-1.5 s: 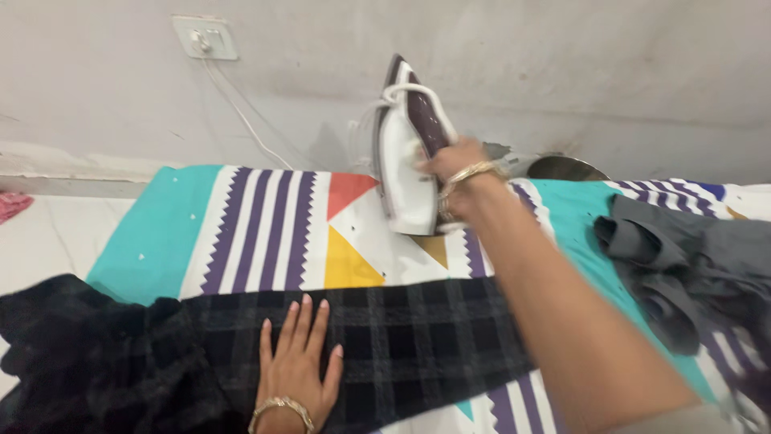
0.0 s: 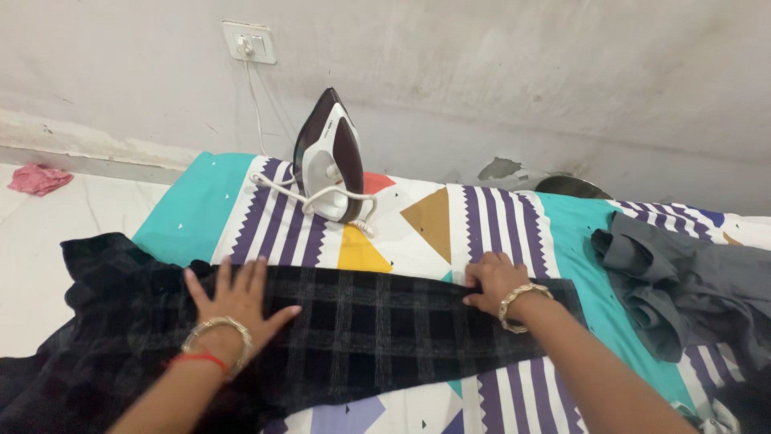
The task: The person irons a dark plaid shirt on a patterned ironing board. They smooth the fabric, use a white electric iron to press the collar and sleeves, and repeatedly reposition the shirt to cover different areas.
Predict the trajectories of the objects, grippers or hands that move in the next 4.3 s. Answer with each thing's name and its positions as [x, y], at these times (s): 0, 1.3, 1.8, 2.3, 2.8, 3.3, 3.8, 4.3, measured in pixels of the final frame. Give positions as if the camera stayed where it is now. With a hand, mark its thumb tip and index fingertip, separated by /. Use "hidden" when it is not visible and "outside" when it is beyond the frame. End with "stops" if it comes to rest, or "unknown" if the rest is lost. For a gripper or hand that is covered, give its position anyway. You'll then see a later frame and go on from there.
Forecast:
dark plaid shirt: [223, 344] [272, 267] [660, 313] [533, 325] [489, 338] [471, 325] [447, 331] [460, 300]
left hand: [295, 308]/[262, 258] outside/[273, 7] outside [160, 318]/[173, 306] [257, 321]/[217, 297] [140, 380]/[164, 344] [218, 363]/[219, 330] [64, 338]/[69, 329]
right hand: [466, 304]/[472, 284] [234, 424]/[193, 345] [439, 357]/[426, 298] [467, 361]/[460, 311] [468, 424]/[468, 401] [422, 262]/[420, 220] [429, 253]/[434, 241] [384, 329]/[384, 294]

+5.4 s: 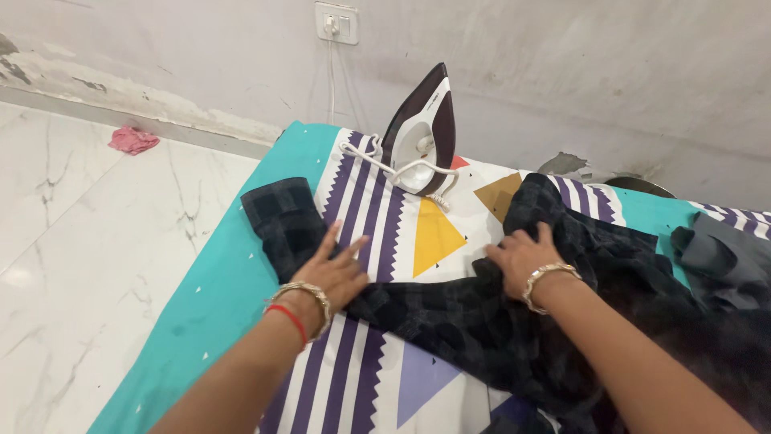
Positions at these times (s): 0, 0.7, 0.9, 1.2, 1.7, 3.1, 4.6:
dark plaid shirt: [566, 319] [575, 324] [570, 322] [572, 319] [557, 314] [572, 304] [553, 301]
left hand: [325, 297]/[365, 278] [358, 305]/[420, 280] [352, 308]/[363, 294] [289, 353]/[286, 334] [237, 277]/[240, 256] [328, 286]/[321, 251] [368, 229]/[364, 226]
right hand: [513, 279]/[493, 253] [503, 266]/[485, 240] [498, 282]/[499, 261] [520, 273]/[520, 255] [515, 258]/[515, 248] [489, 321]/[507, 292] [525, 239]/[538, 238]

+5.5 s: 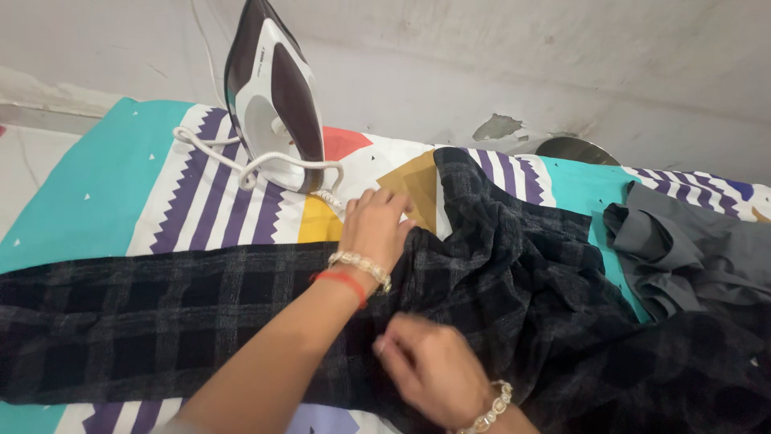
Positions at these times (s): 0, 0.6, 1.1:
left hand: [410, 223]/[409, 212] [231, 276]/[226, 228] [260, 316]/[239, 254]
right hand: [380, 351]/[393, 350] [416, 307]/[432, 268] [344, 277]/[377, 225]

